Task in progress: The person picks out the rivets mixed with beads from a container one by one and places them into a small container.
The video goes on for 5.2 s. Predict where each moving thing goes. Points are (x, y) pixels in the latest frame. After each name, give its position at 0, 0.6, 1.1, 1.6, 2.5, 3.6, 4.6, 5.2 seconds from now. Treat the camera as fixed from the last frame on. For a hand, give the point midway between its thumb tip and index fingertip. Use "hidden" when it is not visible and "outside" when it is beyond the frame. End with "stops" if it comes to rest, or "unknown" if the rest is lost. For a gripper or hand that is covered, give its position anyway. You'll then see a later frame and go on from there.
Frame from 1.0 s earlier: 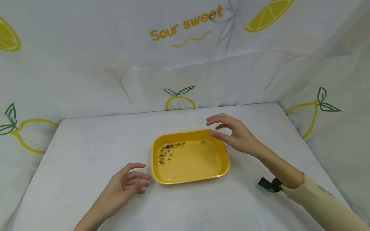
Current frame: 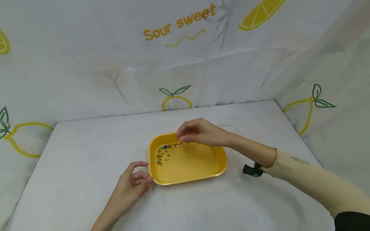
small gold rivet: (169, 155) (169, 155) (169, 155) hidden hidden (169, 155) (171, 150) (177, 142)
right hand: (183, 140) (176, 144) (170, 148) (172, 154) (173, 158) (175, 158) (176, 151) (183, 143)

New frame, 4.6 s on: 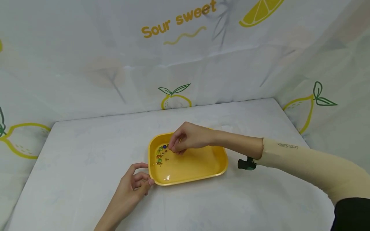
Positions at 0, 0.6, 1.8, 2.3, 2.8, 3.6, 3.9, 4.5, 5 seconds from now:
small gold rivet: (171, 150) (177, 142) (211, 124) (223, 119) (227, 121) (227, 126) stops
right hand: (176, 151) (183, 143) (216, 125) (229, 119) (234, 120) (235, 127) stops

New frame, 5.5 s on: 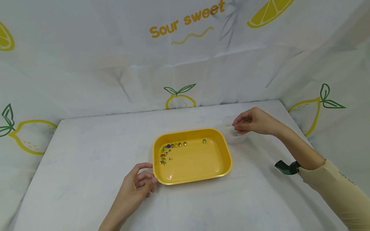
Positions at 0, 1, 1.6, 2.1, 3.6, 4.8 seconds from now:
right hand: (240, 128) (232, 126) (217, 130) (202, 137) (174, 152) (174, 152)

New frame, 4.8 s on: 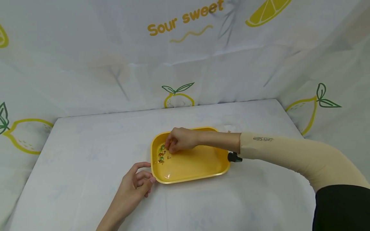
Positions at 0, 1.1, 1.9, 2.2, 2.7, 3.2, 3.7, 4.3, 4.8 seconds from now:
small gold rivet: hidden (173, 158) (175, 159) (176, 159) (176, 159) (177, 160) (176, 156) (181, 148) (190, 138)
right hand: (172, 151) (179, 161) (181, 161) (181, 161) (182, 162) (181, 162) (181, 156) (186, 148) (197, 139)

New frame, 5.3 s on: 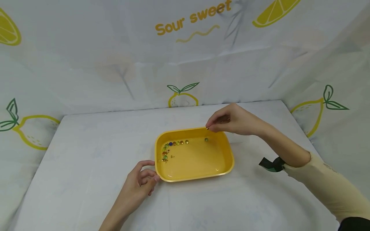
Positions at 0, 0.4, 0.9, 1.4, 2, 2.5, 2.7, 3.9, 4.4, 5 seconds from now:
small gold rivet: (208, 128) (220, 123) (233, 119) (236, 120) (238, 121) (237, 122) (237, 122) (232, 131) stops
right hand: (214, 131) (227, 124) (239, 120) (243, 121) (244, 122) (244, 122) (244, 122) (244, 123) (241, 123) (231, 124)

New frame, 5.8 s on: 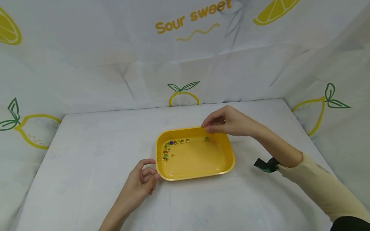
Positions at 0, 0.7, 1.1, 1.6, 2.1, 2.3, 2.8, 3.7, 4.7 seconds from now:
right hand: (210, 130) (196, 135) (187, 137) (177, 141) (173, 149) (172, 150) (172, 152) (175, 152) (180, 159)

